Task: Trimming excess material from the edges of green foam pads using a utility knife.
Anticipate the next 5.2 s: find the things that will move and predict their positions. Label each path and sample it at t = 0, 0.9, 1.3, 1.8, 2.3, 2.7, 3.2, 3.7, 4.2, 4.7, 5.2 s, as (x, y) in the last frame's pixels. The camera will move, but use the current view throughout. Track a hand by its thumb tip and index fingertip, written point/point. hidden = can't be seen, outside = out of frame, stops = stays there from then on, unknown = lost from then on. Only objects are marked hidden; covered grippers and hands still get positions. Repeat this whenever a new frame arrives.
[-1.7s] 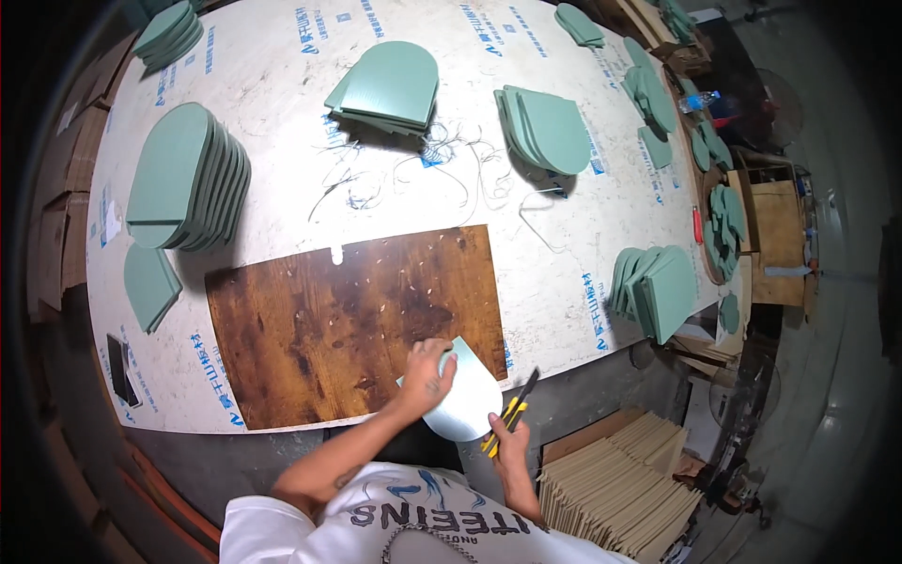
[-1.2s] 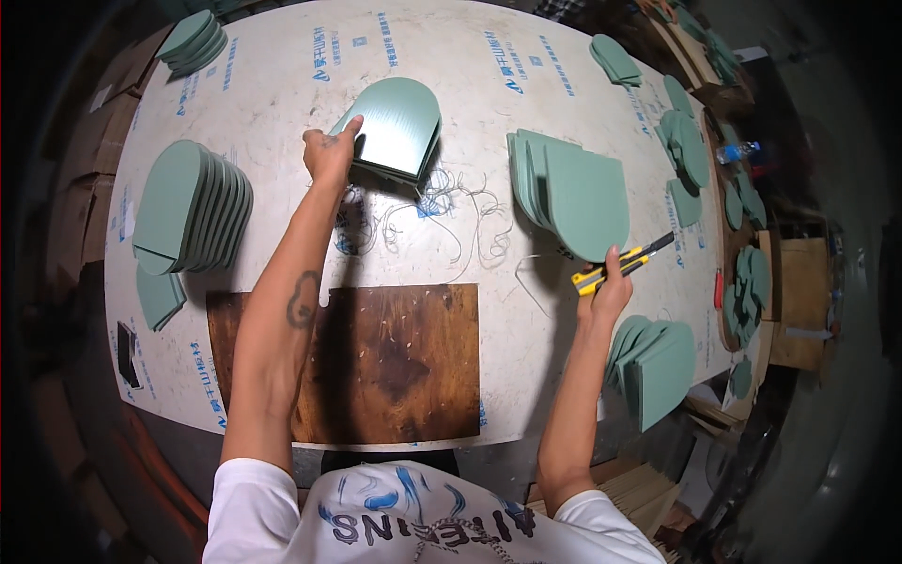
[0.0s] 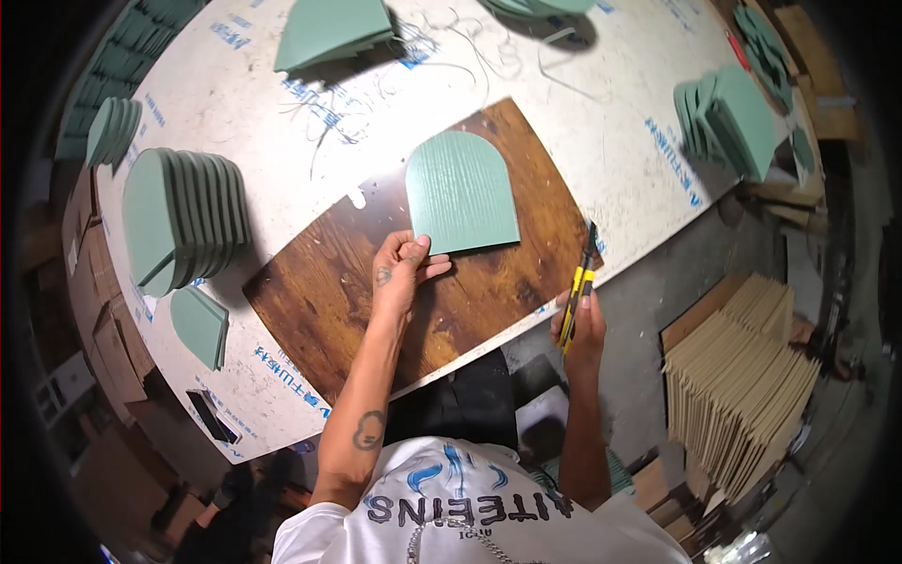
yellow and black utility knife: (579, 285) (529, 281) (527, 264) (526, 167) (532, 237) (536, 215) (526, 169) (520, 266) (515, 234) (524, 219) (538, 249)
green arch-shaped pad: (462, 195) (475, 187) (476, 196) (476, 196) (464, 190) (465, 190) (457, 194) (437, 226) (436, 230) (441, 229) (464, 222)
left hand: (422, 231)/(425, 236) (472, 164)/(443, 132) (461, 168)/(441, 139) (470, 172)/(440, 139) (512, 254)/(463, 161) (491, 250)/(466, 165) (487, 254)/(472, 172) (434, 225)/(373, 174) (422, 217)/(385, 194) (435, 205)/(410, 174) (442, 209)/(416, 194)
right hand: (583, 296)/(561, 292) (524, 307)/(537, 283) (525, 289)/(538, 260) (533, 187)/(537, 163) (534, 261)/(545, 232) (538, 240)/(547, 209) (538, 188)/(535, 161) (525, 293)/(529, 257) (523, 257)/(527, 219) (539, 234)/(529, 203) (549, 269)/(547, 233)

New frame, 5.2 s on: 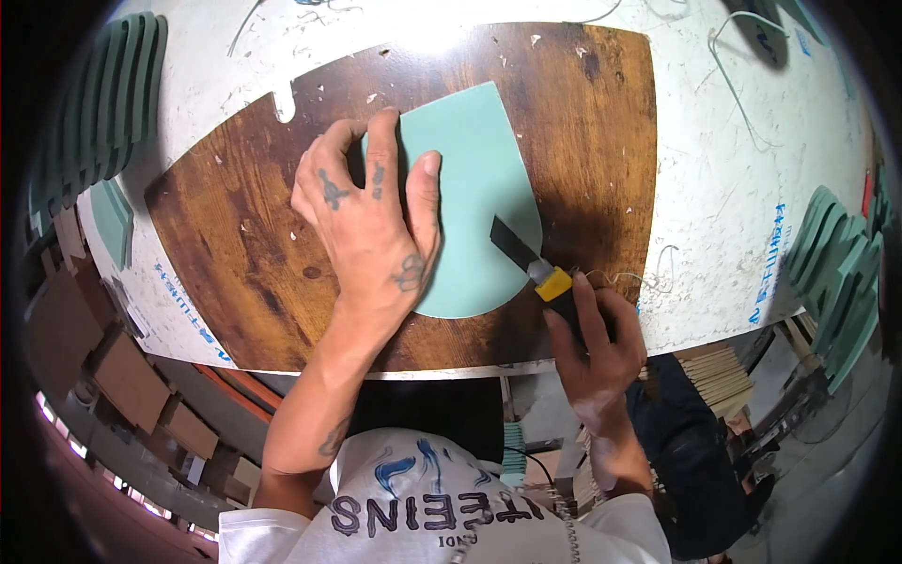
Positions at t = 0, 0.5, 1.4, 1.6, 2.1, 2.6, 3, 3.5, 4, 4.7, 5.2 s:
yellow and black utility knife: (552, 283) (553, 195) (555, 48) (668, 139) (525, 386) (561, 421) (589, 288) (523, 280) (532, 240) (548, 219) (528, 272)
green arch-shaped pad: (455, 204) (453, 204) (469, 238) (456, 234) (476, 281) (464, 345) (438, 158) (453, 126) (444, 128) (434, 164) (432, 187)
left hand: (429, 161)/(394, 118) (434, 162)/(399, 118) (461, 180)/(442, 140) (447, 184)/(459, 130) (527, 307)/(540, 209) (425, 390)/(496, 386) (389, 58)/(402, 39) (437, 83)/(439, 20) (407, 91)/(422, 23) (440, 119)/(466, 43) (436, 151)/(420, 82)
right hand: (551, 315)/(578, 275) (558, 234)/(577, 180) (567, 84)/(589, 44) (642, 161)/(668, 133) (503, 373)/(496, 364) (536, 412)/(552, 400) (554, 326)/(586, 292) (505, 316)/(546, 291) (521, 275)/(557, 237) (543, 252)/(576, 210) (513, 306)/(553, 271)

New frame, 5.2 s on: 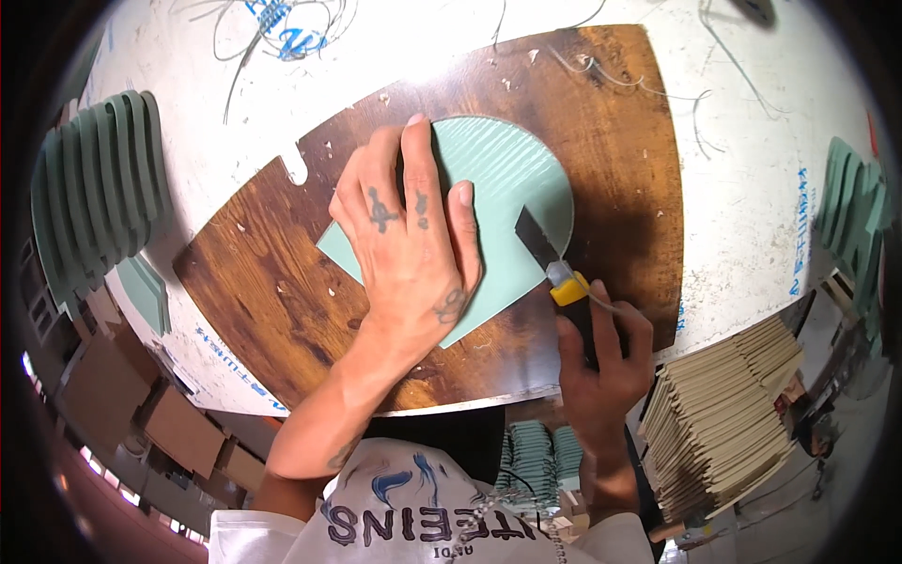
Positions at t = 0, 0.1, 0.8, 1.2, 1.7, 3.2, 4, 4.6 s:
yellow and black utility knife: (568, 289) (572, 291) (577, 302) (599, 253) (604, 266) (653, 314) (598, 290) (604, 277)
left hand: (455, 187)/(424, 121) (453, 184)/(422, 120) (442, 176)/(413, 117) (437, 180)/(412, 119) (494, 162)/(514, 105) (509, 293)/(544, 254) (468, 200)/(431, 130) (449, 192)/(430, 135)
right hand: (558, 325)/(593, 284) (560, 324)/(595, 282) (564, 334)/(599, 296) (589, 288)/(623, 242) (603, 303)/(631, 246) (641, 342)/(666, 311) (576, 324)/(619, 291) (595, 305)/(626, 269)

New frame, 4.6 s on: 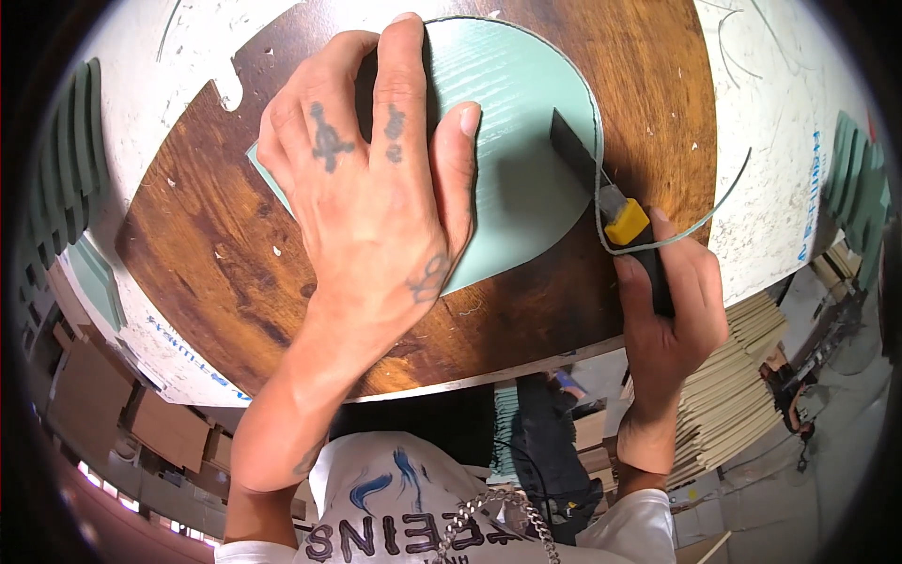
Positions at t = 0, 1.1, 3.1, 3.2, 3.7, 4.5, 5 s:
yellow and black utility knife: (626, 223) (625, 169) (638, 185) (639, 193) (626, 167) outside (627, 130)
green arch-shaped pad: (444, 162) (444, 143) (428, 105) (433, 102) (455, 112) (465, 110) (471, 122)
left hand: (430, 109)/(407, 31) (446, 123)/(415, 31) (540, 138)/outside (551, 152)/outside (558, 231)/(391, 44) (564, 230)/(404, 50) (560, 217)/(419, 48)
right hand: (614, 257)/(654, 213) (618, 215)/(656, 151) (638, 217)/(667, 157) (634, 237)/(666, 179) (626, 205)/(657, 158) outside (606, 174)/(630, 171)

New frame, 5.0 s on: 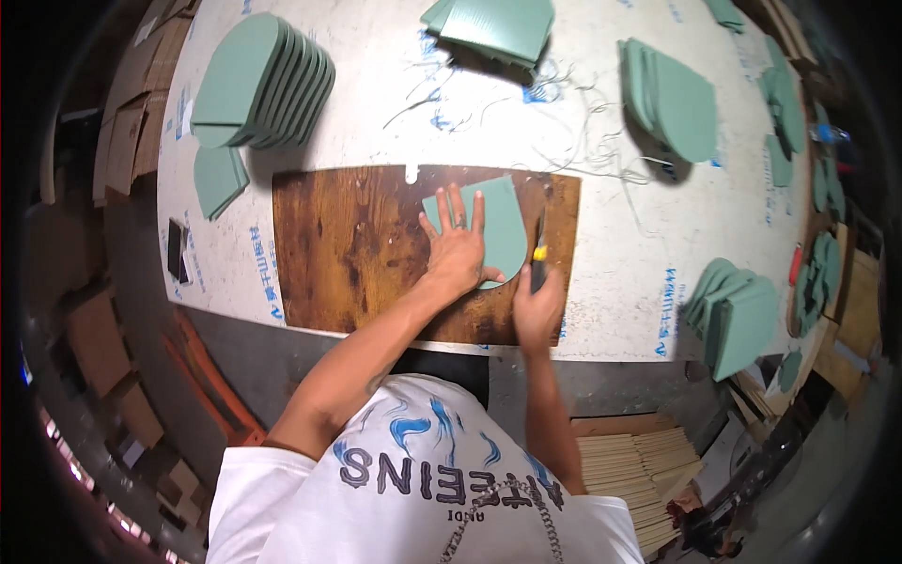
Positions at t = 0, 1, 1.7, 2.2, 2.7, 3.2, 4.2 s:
yellow and black utility knife: (540, 254) (696, 205) (655, 250) (499, 394) (396, 386) (374, 431) (453, 370)
green arch-shaped pad: (479, 231) (652, 143) (681, 110) (681, 110) (681, 110) (681, 110) hidden
green arch-shaped pad: (500, 23) (500, 23) (491, 14) (448, 232) (434, 278) stops
left hand: (499, 282)/(473, 195) (500, 95)/(500, 95) (451, 29)/(449, 31) (403, 222)/(414, 210) (349, 294)/(336, 299) (299, 351)/(304, 351) (435, 281)/(460, 239)
right hand: (523, 269)/(538, 273) (681, 192)/(677, 193) (642, 237)/(645, 230) (499, 379)/(497, 380) (373, 392)/(392, 393) (360, 428)/(362, 429) (447, 375)/(459, 360)

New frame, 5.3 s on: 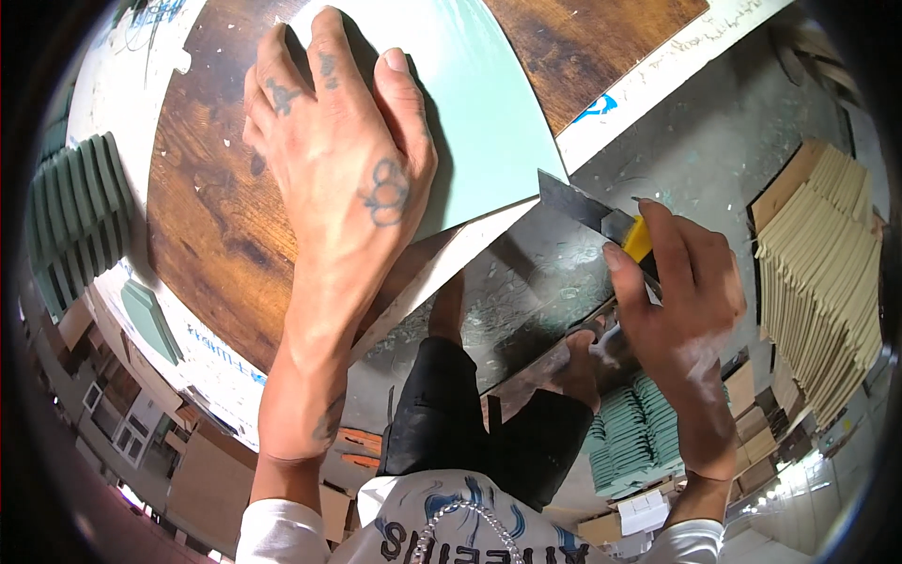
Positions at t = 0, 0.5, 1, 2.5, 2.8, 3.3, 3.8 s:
yellow and black utility knife: (634, 237) (635, 220) (633, 158) (586, 31) (574, 13) (531, 27) (486, 88)
green arch-shaped pad: (430, 113) (434, 115) (450, 119) (359, 63) (347, 65) (324, 107) (252, 132)
left hand: (384, 66)/(329, 17) (367, 78)/(323, 27) (404, 79)/(353, 15) (459, 154)/(303, 2) (416, 165)/outside (321, 197)/(304, 39) (283, 165)/(199, 47)
right hand: (599, 250)/(644, 205) (604, 243)/(635, 185) (614, 184)/(623, 128) (581, 62)/(570, 4) (576, 42)/outside (540, 57)/outside (484, 126)/(469, 50)

